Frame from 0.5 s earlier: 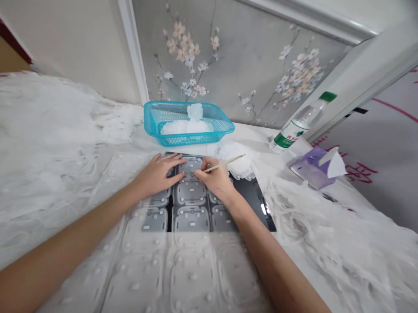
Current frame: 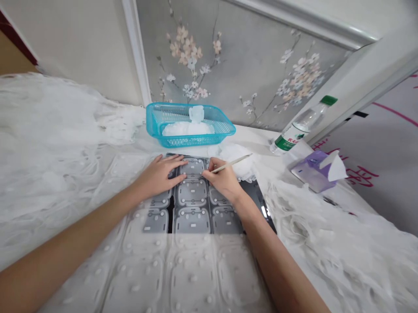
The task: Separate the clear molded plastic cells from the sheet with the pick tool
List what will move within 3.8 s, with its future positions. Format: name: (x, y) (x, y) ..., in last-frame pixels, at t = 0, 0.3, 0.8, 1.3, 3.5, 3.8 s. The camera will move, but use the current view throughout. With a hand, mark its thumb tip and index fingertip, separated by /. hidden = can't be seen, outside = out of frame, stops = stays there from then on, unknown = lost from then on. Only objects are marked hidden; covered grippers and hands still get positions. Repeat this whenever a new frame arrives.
cream-handled pick tool: (230, 164) (230, 167) (231, 166) (230, 166) (232, 165) (221, 165)
left hand: (187, 175)/(188, 162) (186, 175)/(188, 162) (187, 175)/(189, 163) (188, 179)/(195, 181) unknown
right hand: (204, 172)/(212, 174) (202, 174)/(208, 175) (203, 172)/(211, 175) (206, 172)/(214, 173) (210, 159)/(216, 169) (208, 156)/(215, 164)

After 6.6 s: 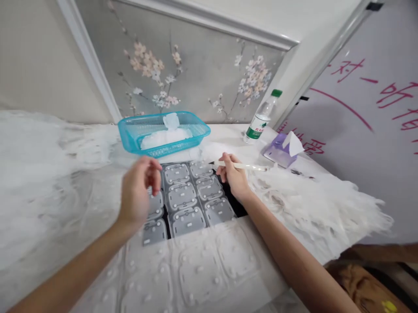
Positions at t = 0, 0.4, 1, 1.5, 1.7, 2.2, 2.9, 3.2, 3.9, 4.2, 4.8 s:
cream-handled pick tool: (238, 165) (227, 168) (222, 167) (226, 157) (229, 158) (227, 163) (236, 161) (244, 177) (236, 177) (240, 174) (243, 173)
right hand: (225, 154)/(221, 164) (212, 162)/(215, 175) (210, 160)/(210, 174) (207, 159)/(211, 173) (210, 158)/(213, 172) (214, 157)/(216, 171) (226, 152)/(227, 169) (229, 175)/(228, 187) (220, 181)/(227, 195) (225, 180)/(236, 191) (225, 181)/(233, 193)

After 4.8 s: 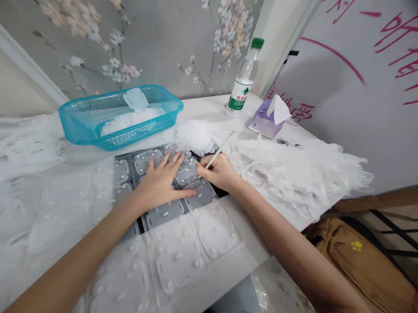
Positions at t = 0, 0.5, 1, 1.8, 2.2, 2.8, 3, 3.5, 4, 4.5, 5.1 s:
cream-handled pick tool: (217, 154) (214, 155) (213, 156) (198, 169) (190, 162) (211, 158) (201, 157) (211, 152) (251, 145) (204, 151) (191, 164)
clear molded plastic sheet: (137, 228) (137, 228) (137, 228) (137, 228) (137, 228) (147, 225) (149, 224) (163, 218) (170, 218) stops
right hand: (198, 165)/(207, 177) (195, 164)/(199, 177) (200, 160)/(209, 173) (191, 164)/(196, 161) (187, 158)/(186, 159) (198, 149)/(205, 147) (188, 154)/(198, 151) (203, 143)/(205, 146) (240, 125)/(228, 128) (180, 149)/(193, 167) (175, 175)/(186, 185)

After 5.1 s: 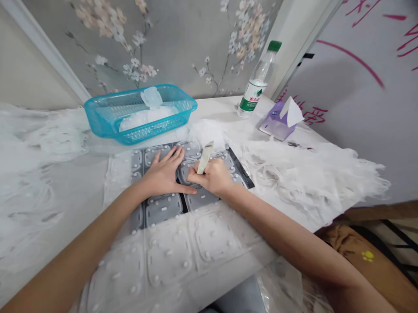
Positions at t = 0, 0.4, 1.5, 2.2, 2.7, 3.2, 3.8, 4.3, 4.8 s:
cream-handled pick tool: (205, 159) (213, 153) (210, 148) (161, 157) (159, 169) (158, 172) (171, 161) (165, 163) (149, 165)
right hand: (190, 169)/(200, 180) (201, 168)/(209, 175) (201, 163)/(214, 171) (141, 179)/(152, 190) (143, 185)/(152, 193) (142, 188)/(151, 191) (158, 177)/(164, 184) (154, 180)/(164, 187) (141, 186)/(152, 191)

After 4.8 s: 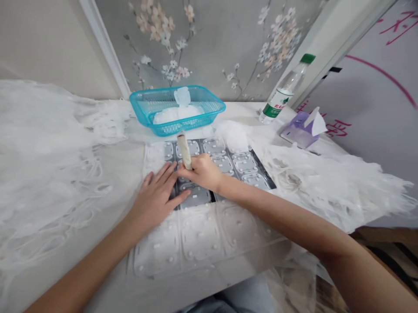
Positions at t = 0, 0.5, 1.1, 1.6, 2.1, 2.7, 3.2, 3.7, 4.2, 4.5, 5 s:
cream-handled pick tool: (185, 152) (186, 124) (181, 133) (195, 139) (177, 133) (195, 131) (211, 122) (169, 142) (172, 141) (167, 141) (183, 137)
left hand: (188, 191)/(182, 168) (187, 190)/(180, 168) (187, 190)/(180, 169) (187, 191)/(181, 168) (187, 192)/(186, 174) (187, 192)/(187, 173) (169, 182)/(167, 164) stops
right hand: (177, 169)/(184, 176) (178, 137)/(187, 147) (174, 145)/(180, 152) (187, 148)/(192, 153) (174, 146)/(180, 154) (190, 144)/(197, 152) (188, 129)/(199, 144) (156, 159)/(161, 163) (161, 157)/(168, 162) (156, 157)/(162, 160) (170, 154)/(174, 157)

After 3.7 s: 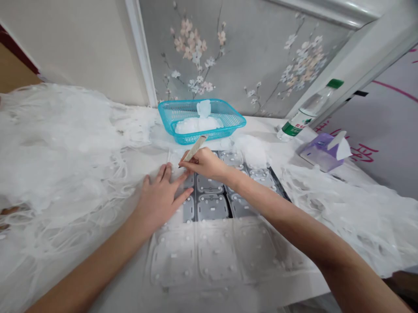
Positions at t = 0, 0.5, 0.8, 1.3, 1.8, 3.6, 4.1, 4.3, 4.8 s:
cream-handled pick tool: (193, 150) (197, 149) (191, 149) (207, 147) (206, 141) (205, 151) (204, 148) (210, 146) (244, 179)
left hand: (189, 189)/(188, 171) (190, 190)/(189, 172) (190, 190)/(189, 172) (189, 190)/(189, 172) (189, 190)/(189, 172) (185, 183)/(187, 169) (189, 189)/(188, 171) (189, 189)/(188, 171) (196, 191)/(197, 180)
right hand: (180, 165)/(184, 169) (185, 164)/(190, 169) (180, 163)/(185, 167) (194, 162)/(197, 165) (189, 158)/(191, 161) (193, 162)/(194, 164) (192, 163)/(195, 166) (193, 159)/(197, 162) (218, 190)/(217, 192)

